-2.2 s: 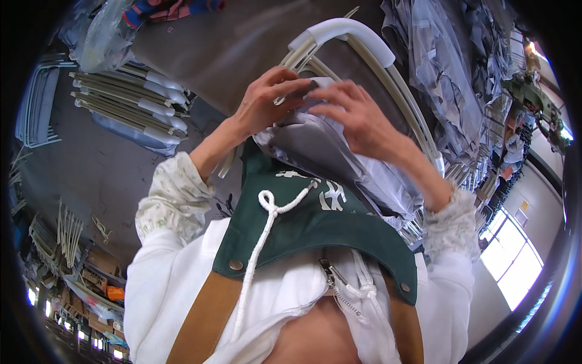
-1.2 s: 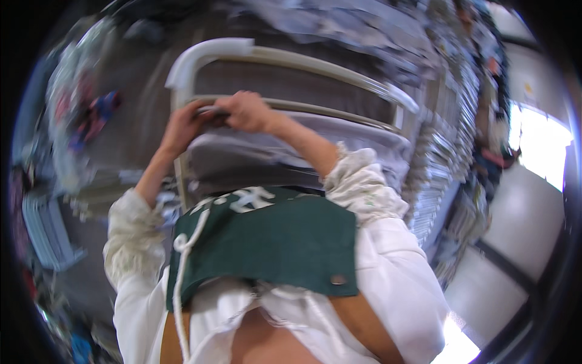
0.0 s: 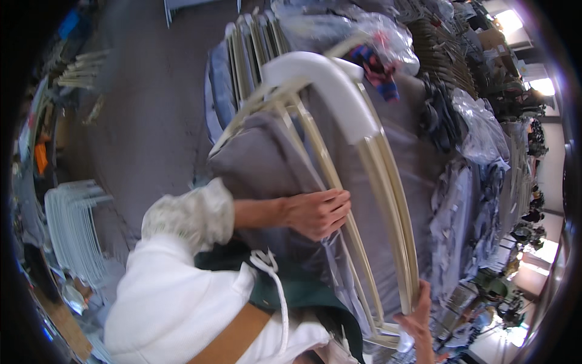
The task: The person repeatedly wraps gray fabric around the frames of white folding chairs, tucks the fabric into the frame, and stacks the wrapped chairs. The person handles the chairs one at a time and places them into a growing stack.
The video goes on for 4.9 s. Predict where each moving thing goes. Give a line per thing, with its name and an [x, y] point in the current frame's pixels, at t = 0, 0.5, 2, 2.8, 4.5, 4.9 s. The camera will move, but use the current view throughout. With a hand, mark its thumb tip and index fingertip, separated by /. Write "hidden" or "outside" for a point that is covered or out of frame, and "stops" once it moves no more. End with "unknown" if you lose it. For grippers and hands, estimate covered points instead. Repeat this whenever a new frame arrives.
cream folding chair frame: [336, 187] [197, 106] [225, 106] stops
gray fabric cover: [277, 191] [172, 140] [202, 107] stops
cream folding chair frame: hidden hidden [183, 324] outside [392, 248] [392, 248]
gray fabric cover: hidden hidden hidden hidden [463, 253] [457, 312]
gray fabric cover: hidden hidden hidden hidden [473, 238] [453, 278]
left hand: [331, 219]/[333, 208] [184, 84]/[193, 86] [228, 226]/[230, 223] outside [508, 200]/[512, 198] [481, 156]/[485, 152]
right hand: [393, 311]/[414, 279] [208, 131]/[224, 115] [183, 334]/[179, 329] outside [470, 295]/[472, 295] outside

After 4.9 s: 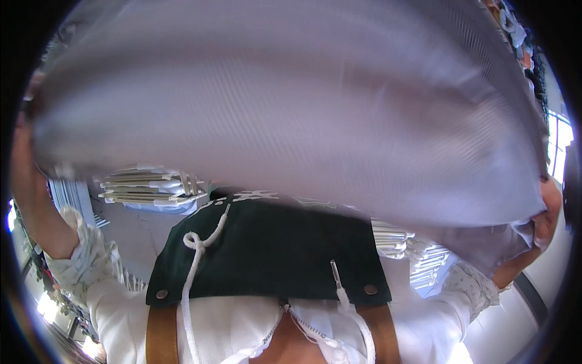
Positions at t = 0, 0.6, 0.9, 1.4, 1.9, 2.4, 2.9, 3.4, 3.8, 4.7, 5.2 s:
gray fabric cover: [291, 136] [276, 183] [288, 172] [358, 122] [381, 152] [337, 171] [277, 184] [291, 160] [287, 162] [293, 152] [288, 150]
gray fabric cover: [282, 45] [277, 70] [295, 38] outside outside outside hidden hidden hidden hidden hidden
left hand: [56, 127]/[58, 102] [184, 135]/[181, 126] [211, 18]/[197, 10] outside [413, 91]/[449, 74] [268, 71]/[262, 79] [205, 161]/[206, 158] [192, 112]/[189, 112] [189, 112]/[188, 114] [289, 197]/[284, 175] [312, 123]/[313, 119]
right hand: [520, 190]/[519, 174] [401, 192]/[398, 189] [404, 207]/[400, 201] [388, 238]/[383, 235] [400, 227]/[400, 227] [424, 252]/[422, 264] [365, 163]/[369, 168] [352, 115]/[348, 112] [296, 134]/[298, 132] [306, 104]/[314, 104] [319, 121]/[319, 116]

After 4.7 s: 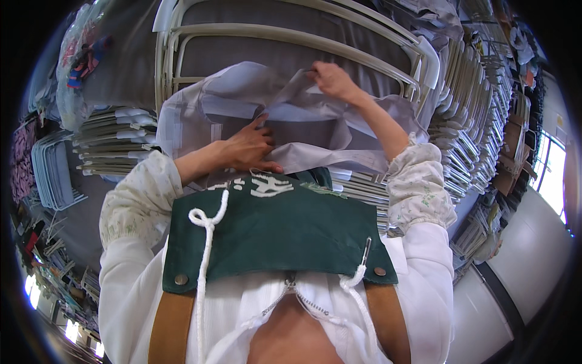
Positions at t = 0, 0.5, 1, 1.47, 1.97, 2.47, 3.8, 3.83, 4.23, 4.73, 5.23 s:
cream folding chair frame: [296, 45] [296, 45] [301, 59] [297, 68] [295, 58] stops
gray fabric cover: [286, 123] [283, 118] [300, 110] [291, 110] [282, 112] [254, 109] [285, 109] [286, 111] [309, 122] [331, 114] [345, 106]
left hand: [279, 170]/[275, 147] [314, 92]/[314, 89] [329, 117]/[321, 97] [324, 101]/[316, 88] [315, 92]/[312, 86] [245, 96]/[227, 77] [186, 75]/[186, 74] [184, 76]/[183, 74] [188, 75]/[188, 77] [408, 120]/[403, 118] [401, 103]/[397, 104]
right hand: [306, 75]/[313, 76] [320, 92]/[320, 87] [345, 108]/[344, 98] [336, 93]/[334, 87] [330, 89]/[331, 77] [199, 75]/[200, 78] [335, 105]/[345, 77] [364, 115]/[373, 90] [394, 117]/[400, 118] [418, 124]/[421, 120] [424, 116]/[427, 106]

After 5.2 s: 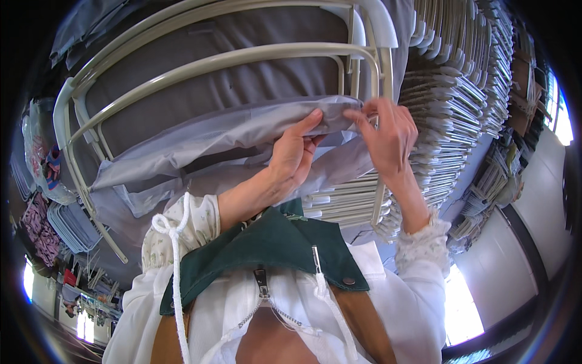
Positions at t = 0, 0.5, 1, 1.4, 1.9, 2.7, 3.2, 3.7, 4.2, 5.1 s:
cream folding chair frame: [232, 64] [232, 64] [232, 64] [232, 64] [232, 64] [209, 68] [216, 71] stops
gray fabric cover: [236, 155] [209, 174] [204, 170] [204, 151] [192, 139] [181, 147] [181, 138] [213, 134] [243, 136] [265, 132]
left hand: [319, 113]/[320, 109] [128, 174]/[120, 158] [139, 187]/[129, 163] [111, 140]/[110, 138] [116, 110]/[112, 106] [111, 134]/[105, 142] [145, 96]/[141, 83] [190, 90]/[196, 92] [223, 65]/[224, 67] [282, 90]/[280, 85]
right hand: [363, 116]/[366, 100] [352, 127]/[339, 114] [338, 127]/[336, 111] [266, 164]/[253, 151] [290, 126]/[269, 121] [145, 99]/[147, 84] [196, 77]/[190, 67] [228, 85]/[219, 74] [325, 81]/[313, 72] [352, 70]/[323, 79]

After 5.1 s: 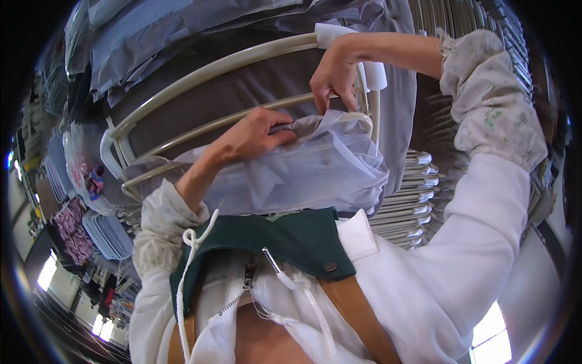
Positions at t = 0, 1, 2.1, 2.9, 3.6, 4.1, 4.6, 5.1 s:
gray fabric cover: [282, 173] [286, 169] [243, 168] [244, 164] [224, 173] [216, 170] [219, 166] [218, 160]
left hand: [292, 137]/[292, 132] [354, 146]/[359, 116] [142, 159]/[145, 150] [144, 186]/[144, 179] [136, 173]/[143, 166] [132, 191]/[128, 189] [149, 195]/[147, 189] [144, 176]/[149, 167]
right hand: [357, 110]/[333, 121] [378, 146]/[379, 139] [214, 144]/[217, 127] [227, 160]/[233, 148] [141, 187]/[131, 178] [158, 209]/[150, 205] [134, 179]/[144, 164] [159, 202]/[152, 200]

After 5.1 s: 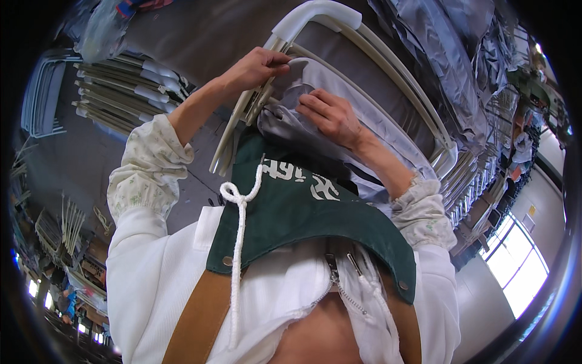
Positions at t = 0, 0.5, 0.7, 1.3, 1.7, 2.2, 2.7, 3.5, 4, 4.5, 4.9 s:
cream folding chair frame: [350, 96] [367, 104] [370, 105] [320, 105] [157, 199] [110, 172] [123, 127] stops
gray fabric cover: [346, 132] [347, 144] [351, 144] [319, 162] [190, 231] [121, 194] [140, 146] [128, 133] stops
cream folding chair frame: hidden hidden hidden hidden hidden hidden hidden [290, 261] [277, 312] [302, 317] [330, 248]
left hand: [289, 69]/[290, 65] [274, 66]/[277, 59] [307, 57]/[312, 41] [324, 141]/[322, 133] [148, 257]/[128, 226] [91, 170]/[97, 164] [111, 120]/[112, 113] [186, 168]/[184, 162] [276, 287]/[278, 282] [304, 300]/[303, 298] [301, 238]/[304, 227]
right hand: [310, 120]/[304, 109] [404, 149]/[412, 150] [433, 169]/[443, 164] [435, 162]/[429, 134] [233, 255]/[204, 225] [125, 186]/[118, 170] [172, 203]/[173, 193] [296, 261]/[293, 259] [274, 325]/[270, 324] [287, 357]/[290, 352] [396, 290]/[397, 283]

